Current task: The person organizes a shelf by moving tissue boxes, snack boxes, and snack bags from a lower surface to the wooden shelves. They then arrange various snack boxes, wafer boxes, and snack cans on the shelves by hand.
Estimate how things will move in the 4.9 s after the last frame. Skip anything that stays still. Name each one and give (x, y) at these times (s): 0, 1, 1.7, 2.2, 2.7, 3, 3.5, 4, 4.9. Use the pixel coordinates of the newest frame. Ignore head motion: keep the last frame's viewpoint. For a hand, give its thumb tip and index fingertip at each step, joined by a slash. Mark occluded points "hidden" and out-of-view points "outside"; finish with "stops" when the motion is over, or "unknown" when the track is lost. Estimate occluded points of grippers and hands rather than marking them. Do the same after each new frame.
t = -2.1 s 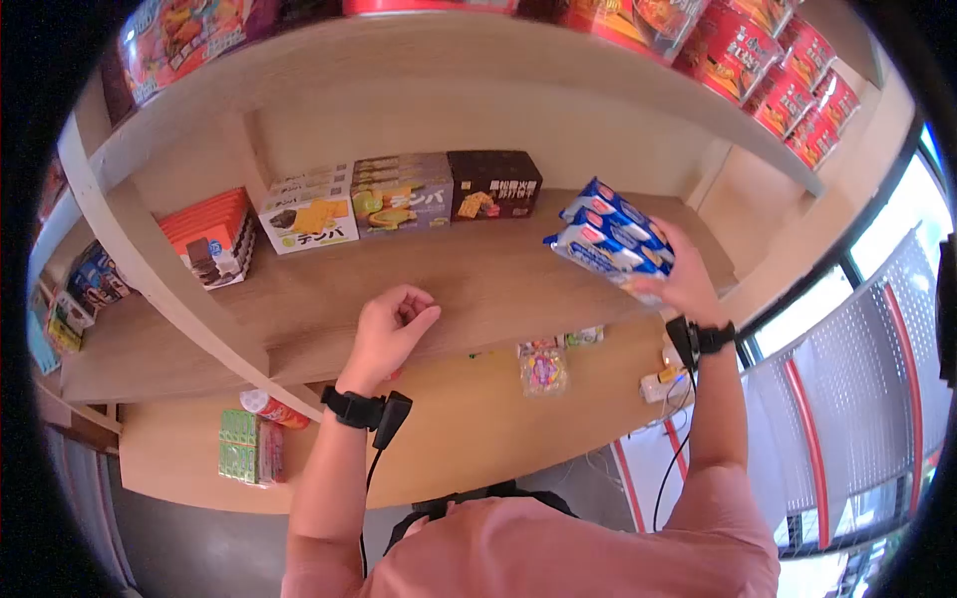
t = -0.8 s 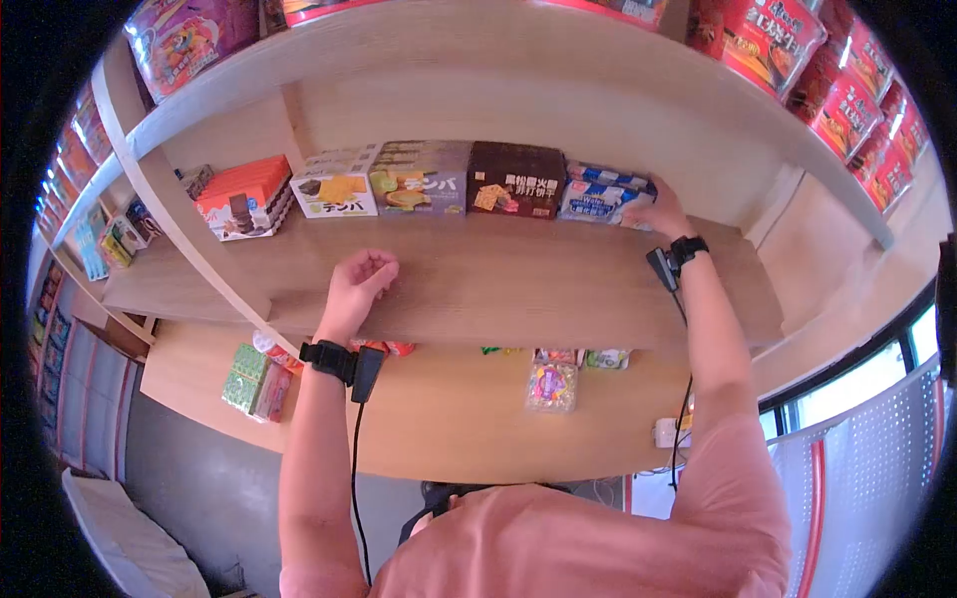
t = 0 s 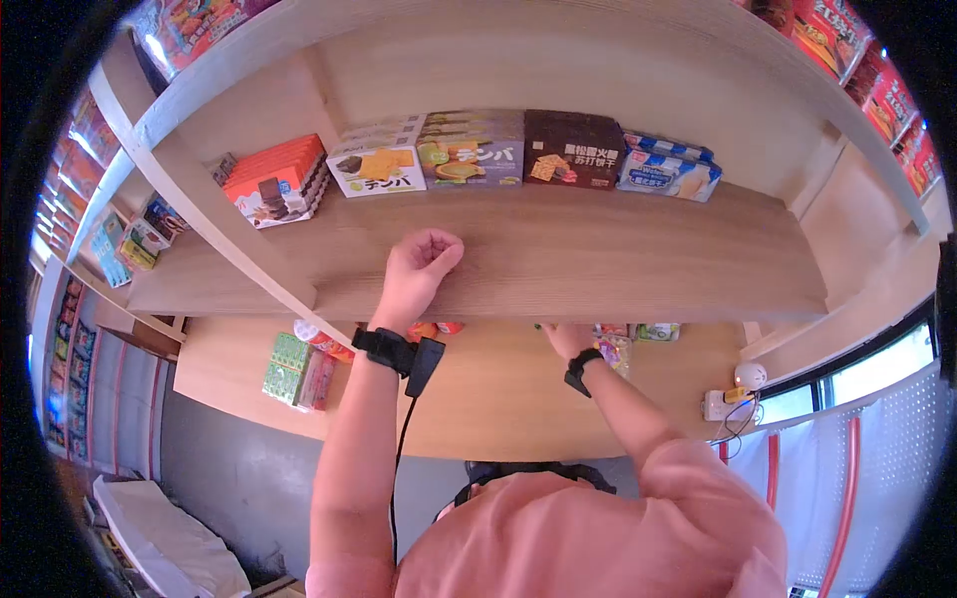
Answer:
yellow biscuit packs: hidden (536, 366) (757, 302) (667, 226) (661, 225) (663, 230) (732, 201) (719, 181) (723, 183)
green biscuit packs: hidden (525, 380) (738, 344) (696, 271) (717, 276) (716, 275) (716, 273) (717, 274) (784, 222)
left hand: (459, 250)/(458, 248) (458, 251)/(460, 248) (464, 261)/(463, 254) (621, 321)/(617, 276) (702, 298)/(720, 253) (702, 297)/(718, 255) (704, 295)/(717, 253) (704, 295)/(715, 254) (658, 277)/(654, 232)
right hand: (540, 321)/(555, 297) (519, 388)/(522, 376) (727, 382)/(770, 297) (712, 302)/(698, 221) (718, 247)/(702, 217) (718, 253)/(705, 217) (762, 215)/(750, 185) (746, 191)/(746, 168) (788, 240)/(786, 214)

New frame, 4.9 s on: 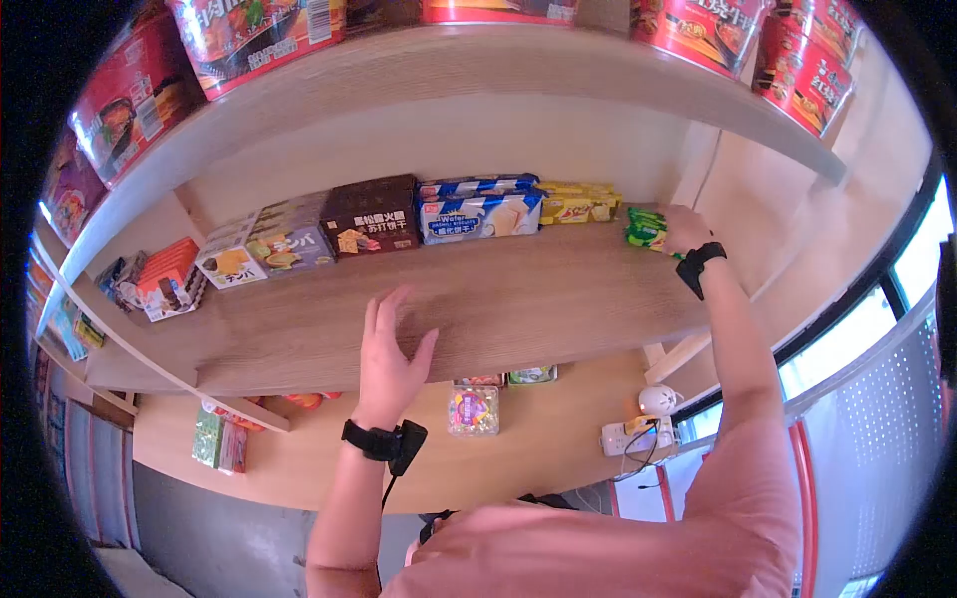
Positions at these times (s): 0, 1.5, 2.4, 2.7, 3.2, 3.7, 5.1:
green biscuit packs: (652, 227) (639, 199) stops
left hand: (430, 335)/(409, 292) (436, 339)/(416, 304) (437, 341)/(420, 313) (438, 342)/(422, 317) (440, 340)/(424, 317) (438, 343)/(424, 321) (375, 516)/(363, 500)
right hand: (659, 247)/(653, 218) (655, 211)/(669, 187) (623, 217)/(639, 209) (662, 210)/(676, 215) (658, 205)/(672, 213) (658, 214)/(671, 214) (492, 483)/(496, 482)

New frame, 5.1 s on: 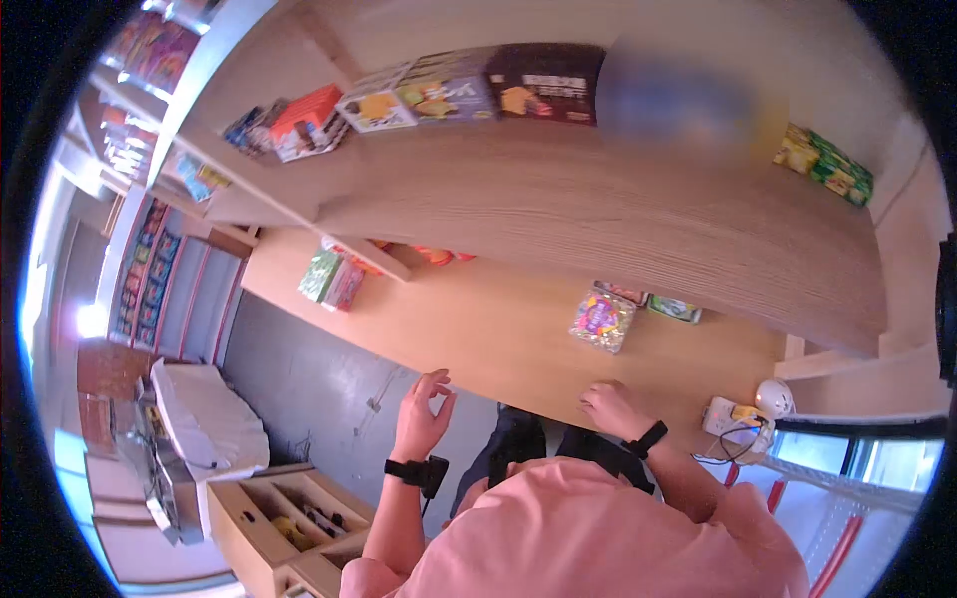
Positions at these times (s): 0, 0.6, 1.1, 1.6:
left hand: (453, 395)/(448, 374) (357, 445)/(345, 430) (325, 474)/(318, 464) (318, 467)/(313, 457)
right hand: (585, 405)/(589, 406) (500, 415)/(503, 406) (424, 432)/(437, 411) (400, 420)/(413, 406)

